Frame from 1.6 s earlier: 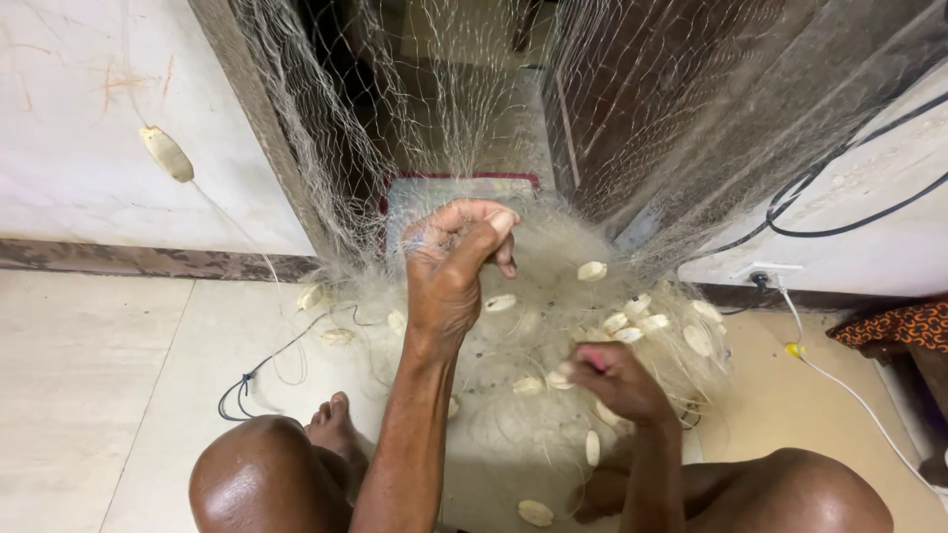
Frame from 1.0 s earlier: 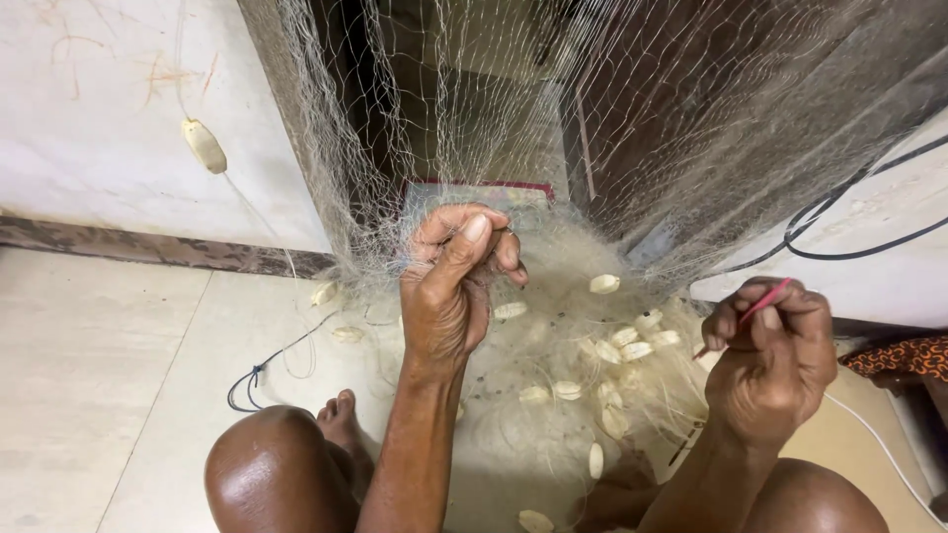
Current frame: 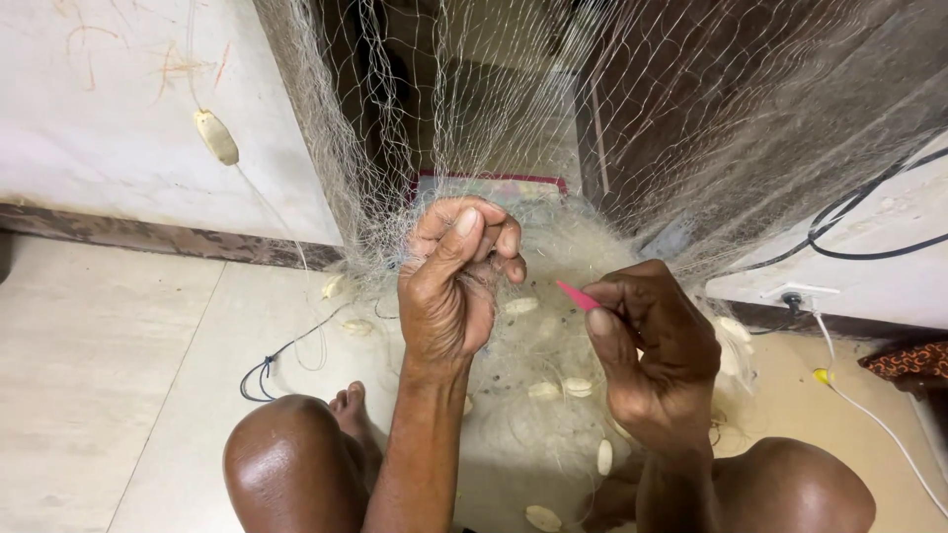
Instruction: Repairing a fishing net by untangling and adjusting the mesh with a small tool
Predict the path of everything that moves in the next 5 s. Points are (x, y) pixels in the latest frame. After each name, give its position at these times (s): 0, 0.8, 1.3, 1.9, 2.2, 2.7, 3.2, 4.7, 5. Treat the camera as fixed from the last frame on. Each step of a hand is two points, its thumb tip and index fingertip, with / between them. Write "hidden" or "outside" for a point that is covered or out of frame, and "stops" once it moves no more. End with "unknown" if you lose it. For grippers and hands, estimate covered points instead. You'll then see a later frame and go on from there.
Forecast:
pink netting needle: (592, 306) (595, 305) (589, 314) (593, 315) (584, 318) (585, 315) (575, 305) (647, 287) (649, 293)
translucent fishing net with floats: (514, 182) (532, 181) (536, 182) (542, 186) (535, 186) (532, 191) (539, 188) (552, 183) (553, 184)
left hand: (470, 220)/(490, 216) (474, 220)/(498, 216) (477, 222)/(500, 217) (495, 239)/(515, 234) (482, 241)/(502, 236) (498, 248)/(516, 241) (509, 239)/(530, 236) (540, 221)/(550, 210) (546, 218)/(552, 212)
right hand: (589, 317)/(592, 300) (587, 319)/(601, 290) (573, 318)/(582, 302) (575, 325)/(586, 306) (565, 329)/(576, 306) (568, 319)/(579, 303) (565, 294)/(574, 287) (681, 327)/(703, 358) (720, 363)/(723, 321)

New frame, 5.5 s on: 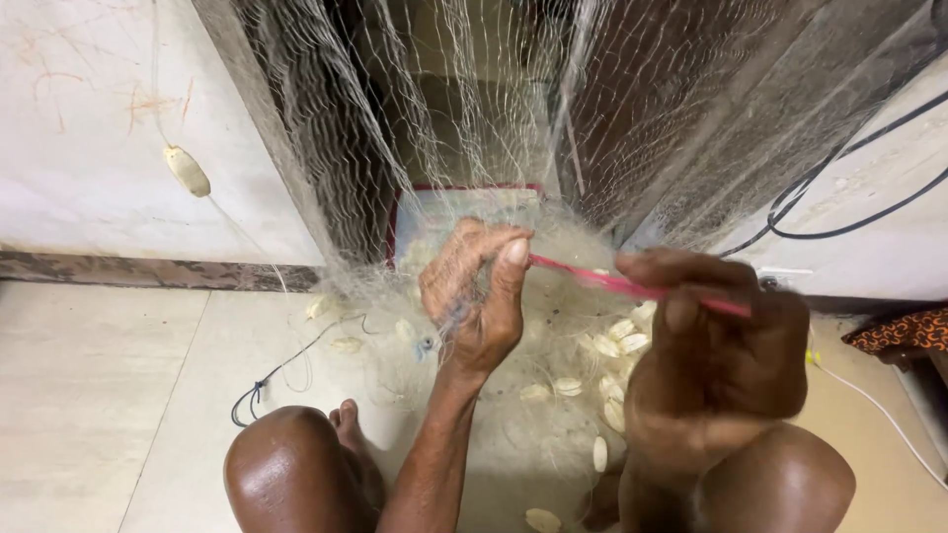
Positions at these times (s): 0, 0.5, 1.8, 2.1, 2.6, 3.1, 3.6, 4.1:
pink netting needle: (630, 286) (765, 321) (759, 250) (768, 249) (746, 196) (554, 281) (630, 224) (627, 182)
translucent fishing net with floats: (510, 198) (483, 190) (473, 190) (491, 187) (494, 187) (478, 192) (473, 197) (472, 198)
left hand: (522, 242)/(525, 231) (462, 231)/(476, 222) (444, 227)/(462, 218) (482, 239)/(485, 220) (472, 236)/(484, 226) (478, 241)/(493, 228) (487, 245)/(498, 229) (489, 245)/(503, 231)
right hand: (682, 339)/(703, 299) (753, 283)/(738, 289) (890, 174)/(859, 159) (882, 186)/(845, 184) (740, 211)/(735, 194) (566, 297)/(541, 272) (561, 232)/(551, 255) (542, 239)/(548, 259)

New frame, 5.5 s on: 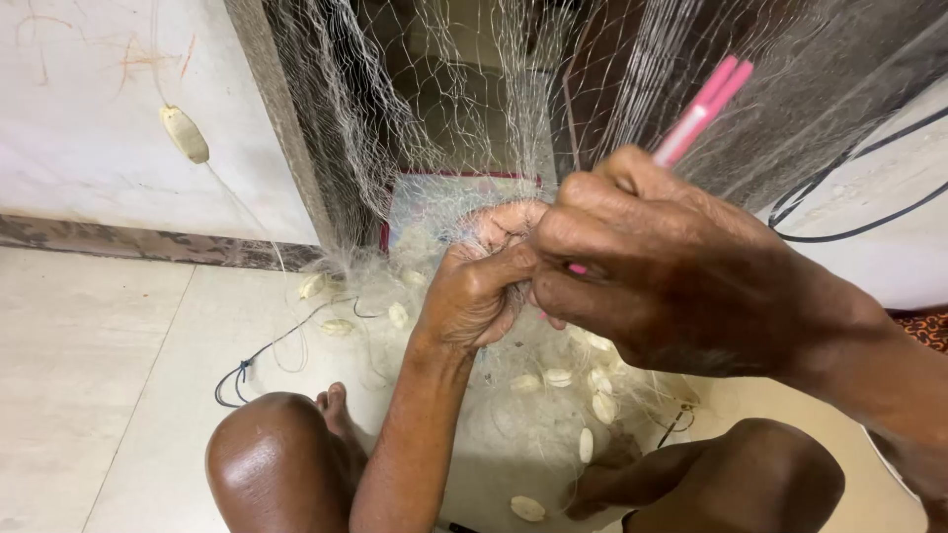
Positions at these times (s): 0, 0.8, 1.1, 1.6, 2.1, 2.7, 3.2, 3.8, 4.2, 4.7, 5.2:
pink netting needle: (667, 154) (630, 123) (602, 161) (543, 189) (544, 187) (720, 346) (828, 410) (740, 338) (660, 273) (601, 248) (605, 252)
left hand: (538, 247)/(554, 237) (572, 239)/(584, 230) (556, 224)/(570, 209) (522, 210)/(533, 187) (522, 211)/(534, 190) (488, 201)/(499, 187) (483, 200)/(497, 185) (494, 202)/(509, 193) (534, 234)/(530, 202) (494, 224)/(499, 209) (496, 231)/(500, 214)
right hand: (558, 252)/(573, 281) (602, 179)/(633, 161) (583, 206)/(610, 181) (568, 260)/(633, 241) (559, 284)/(567, 275) (775, 389)/(769, 379) (910, 406)/(903, 401) (914, 342)/(882, 316) (641, 276)/(659, 265) (589, 258)/(595, 238) (595, 264)/(601, 242)

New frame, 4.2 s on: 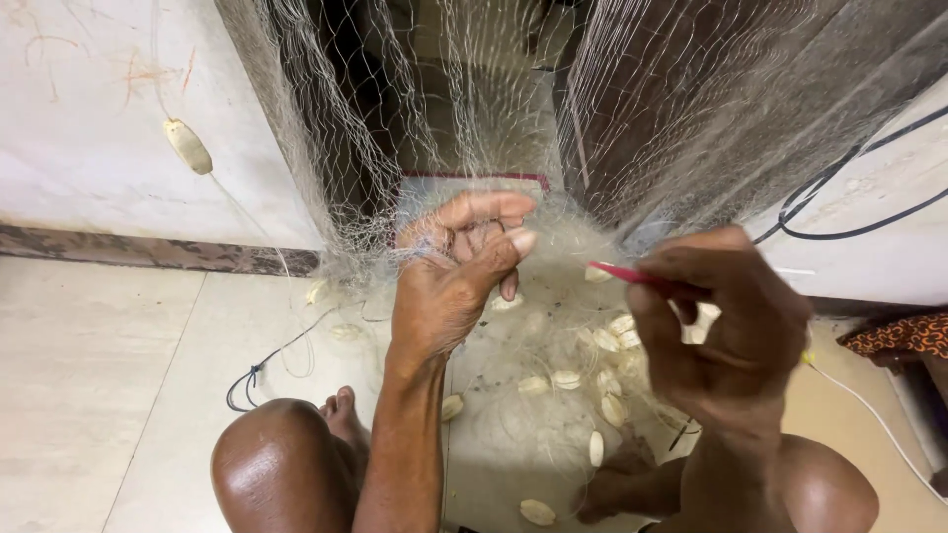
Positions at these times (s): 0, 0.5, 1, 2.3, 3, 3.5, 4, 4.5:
pink netting needle: (652, 283) (590, 257) (594, 261) (559, 264) (568, 259) (571, 273) (583, 261) (581, 267)
translucent fishing net with floats: (505, 175) (502, 173) (504, 175) (505, 173) (515, 184) (522, 186) (532, 184) (537, 184)
left hand: (523, 244)/(518, 211) (480, 236)/(484, 220) (482, 242)/(485, 225) (492, 241)/(496, 228) (518, 241)/(525, 234) (541, 237)/(546, 231) (556, 237)/(559, 223) (557, 231)/(558, 221)
right hand: (633, 286)/(650, 275) (579, 268)/(583, 247) (585, 273)/(589, 252) (560, 285)/(578, 262) (573, 262)/(588, 251) (549, 277)/(599, 265) (562, 253)/(583, 220) (574, 259)/(583, 249)

